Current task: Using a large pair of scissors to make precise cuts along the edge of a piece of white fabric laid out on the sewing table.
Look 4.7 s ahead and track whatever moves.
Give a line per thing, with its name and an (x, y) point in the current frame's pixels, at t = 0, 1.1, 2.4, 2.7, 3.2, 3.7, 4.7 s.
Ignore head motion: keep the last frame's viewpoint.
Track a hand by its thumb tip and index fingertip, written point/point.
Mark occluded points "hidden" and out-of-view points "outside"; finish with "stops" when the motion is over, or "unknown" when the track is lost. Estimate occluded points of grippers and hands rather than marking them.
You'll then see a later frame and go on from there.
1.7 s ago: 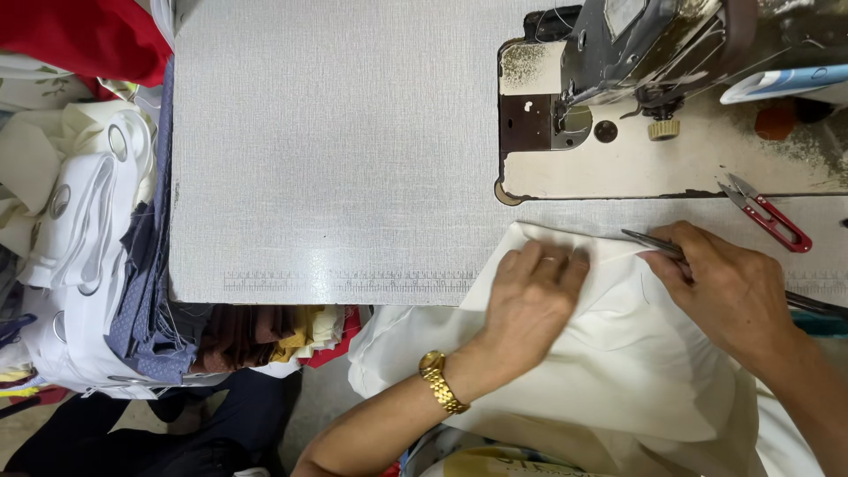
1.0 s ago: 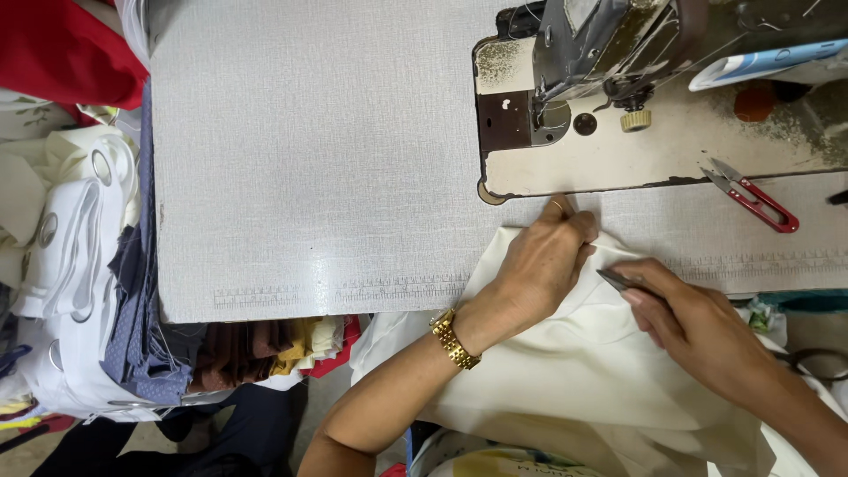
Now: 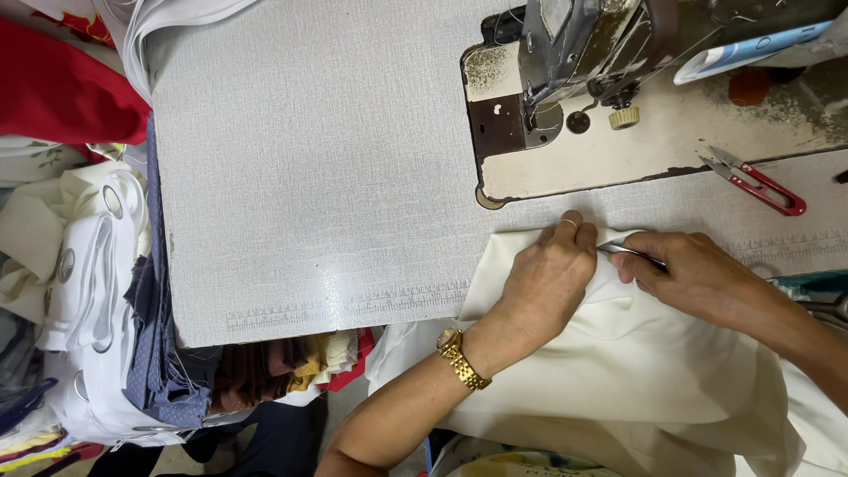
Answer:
white fabric garment: (616, 371) (596, 368) (589, 373) (587, 371) (589, 371) (588, 373) (597, 371)
large black scissors: (702, 276) (691, 335) (685, 343) (684, 338) (685, 338) (691, 340) (665, 261)
left hand: (562, 261)/(581, 246) (574, 238)/(581, 243) (574, 238)/(578, 245) (575, 238)/(577, 242) (576, 237)/(577, 242) (567, 240)/(576, 241) (578, 262)/(577, 247)
right hand: (625, 263)/(632, 285) (599, 267)/(618, 297) (597, 263)/(612, 297) (598, 262)/(614, 294) (598, 269)/(618, 298) (599, 258)/(618, 295) (601, 249)/(606, 237)

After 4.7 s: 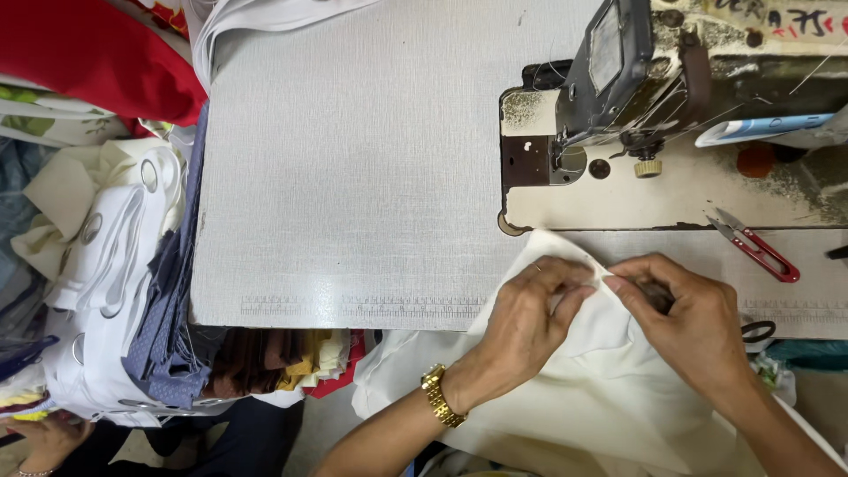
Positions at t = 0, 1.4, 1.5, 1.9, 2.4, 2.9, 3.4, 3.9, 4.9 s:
white fabric garment: (596, 397) (597, 394) (598, 396) (594, 395) (592, 390) (594, 406) (582, 409) (585, 418) (590, 411)
large black scissors: (669, 302) (719, 352) (719, 353) (694, 338) (700, 316) (652, 339) (625, 342) (645, 336) (747, 411)
left hand: (590, 291)/(590, 277) (602, 302)/(606, 286) (604, 302)/(608, 289) (607, 310)/(611, 293) (587, 302)/(590, 289) (582, 318)/(579, 308) (567, 316)/(574, 320) (574, 315)/(584, 312) (601, 335)/(607, 322)
right hand: (611, 284)/(616, 273) (656, 339)/(654, 329) (639, 334)/(641, 320) (635, 326)/(647, 319) (658, 324)/(680, 301) (604, 319)/(606, 320) (589, 316)/(594, 324) (607, 316)/(604, 324) (632, 352)/(631, 345)

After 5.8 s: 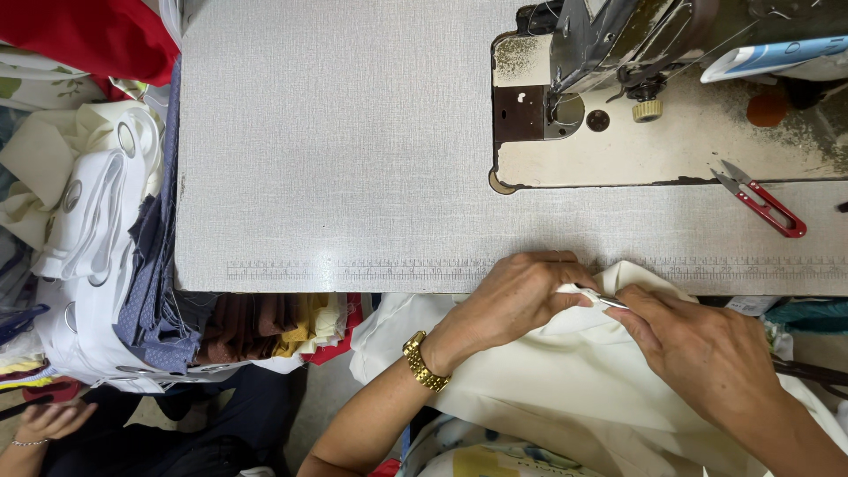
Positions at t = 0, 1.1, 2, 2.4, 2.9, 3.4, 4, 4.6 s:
large black scissors: (716, 347) (630, 306) (701, 381) (697, 378) (636, 314) (650, 296) (718, 376) (698, 381)
left hand: (593, 301)/(597, 290) (568, 282)/(563, 274) (561, 279)/(569, 275) (567, 279)/(571, 269) (578, 278)/(565, 283) (579, 268)/(565, 289) (577, 276)/(573, 278) (582, 280)/(576, 290)
right hand: (617, 318)/(631, 294) (584, 287)/(588, 287) (597, 301)/(601, 289) (596, 289)/(609, 282) (591, 285)/(595, 277) (608, 272)/(613, 273) (610, 292)/(622, 283) (598, 297)/(615, 282)

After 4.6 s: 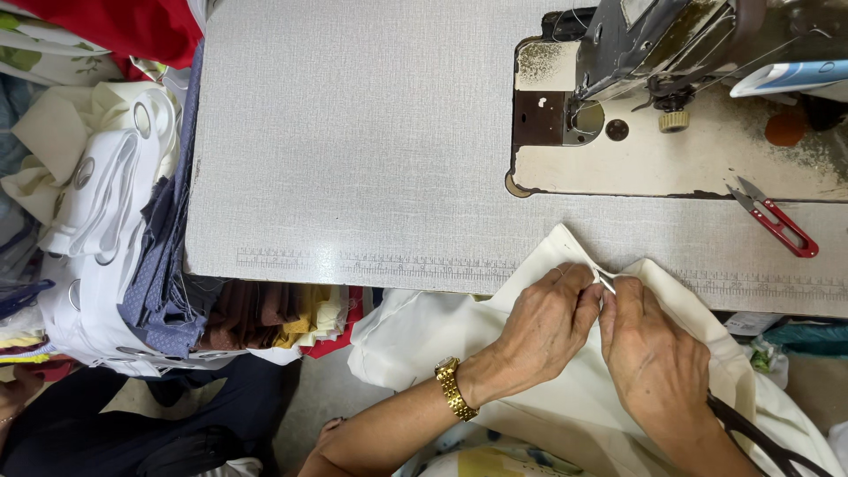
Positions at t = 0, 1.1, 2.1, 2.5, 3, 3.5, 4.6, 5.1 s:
white fabric garment: (576, 391) (574, 386) (586, 376) (595, 381) (599, 371) (645, 353) (643, 392) (584, 344)
large black scissors: (702, 395) (696, 389) (725, 360) (728, 355) (692, 292) (578, 363) (697, 335) (719, 356)
left hand: (594, 288)/(585, 298) (595, 279)/(593, 297) (589, 279)/(587, 289) (597, 289)/(597, 286) (581, 282)/(581, 288) (579, 281)/(592, 269) (637, 306)/(636, 302) (695, 451)/(702, 455)
right hand: (606, 307)/(623, 292) (608, 295)/(621, 281) (630, 313)/(638, 296) (635, 320)/(640, 293) (663, 307)/(669, 268) (544, 365)/(558, 377) (666, 338)/(673, 320) (652, 296)/(643, 302)

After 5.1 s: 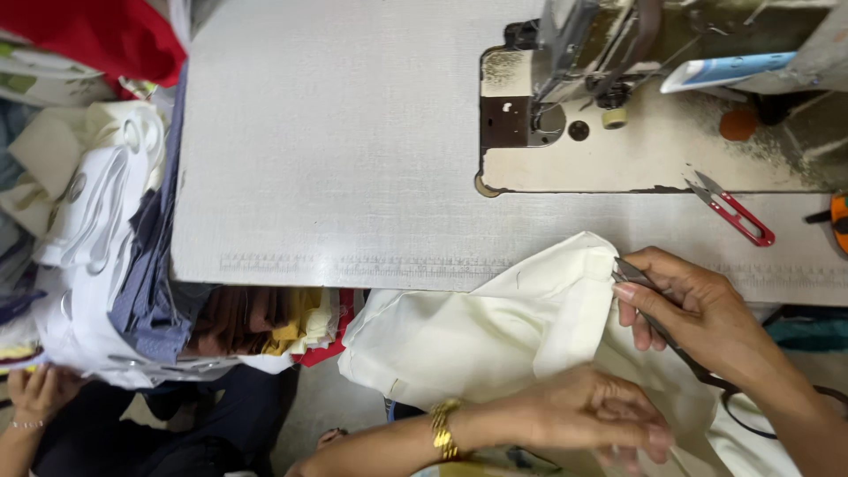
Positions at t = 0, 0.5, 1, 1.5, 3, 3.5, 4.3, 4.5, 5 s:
white fabric garment: (556, 338) (567, 358) (456, 294) (437, 296) (451, 314) (464, 313) (455, 329) (455, 326) (461, 326)
large black scissors: (682, 344) (721, 356) (567, 354) (559, 378) (573, 358) (599, 333) (583, 342) (611, 381) (593, 372)
left hand: (658, 436)/(669, 442) (521, 315)/(513, 287) (389, 79)/(415, 34) (505, 375)/(511, 316) (503, 335)/(505, 337) (492, 336)/(505, 349) (510, 333)/(517, 330) (507, 323)/(515, 327) (507, 333)/(509, 337)
right hand: (619, 289)/(612, 295) (683, 347)/(663, 326) (541, 277)/(543, 268) (528, 316)/(528, 315) (523, 340)/(527, 336) (556, 322)/(561, 299) (542, 315)/(543, 316) (610, 340)/(599, 356) (562, 354)/(564, 341)

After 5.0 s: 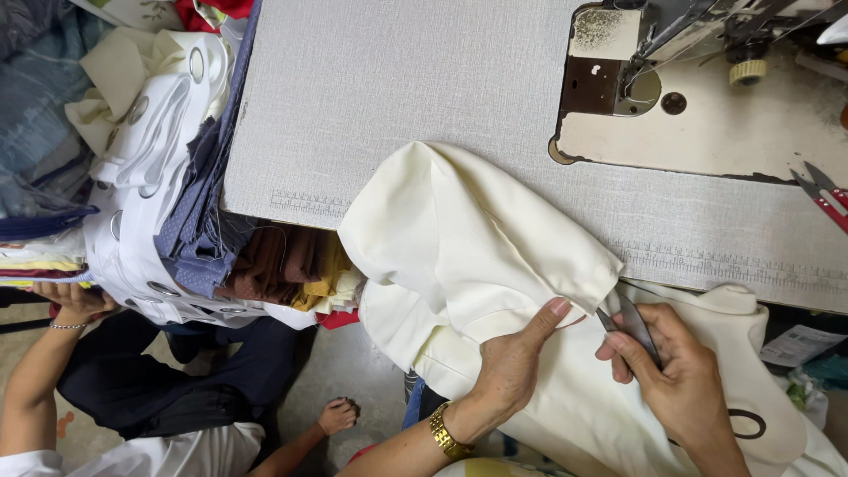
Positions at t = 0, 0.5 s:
large black scissors: (649, 358) (685, 342)
left hand: (564, 302)/(559, 310) (551, 297)/(525, 321)
right hand: (616, 336)/(618, 323) (652, 300)/(663, 303)

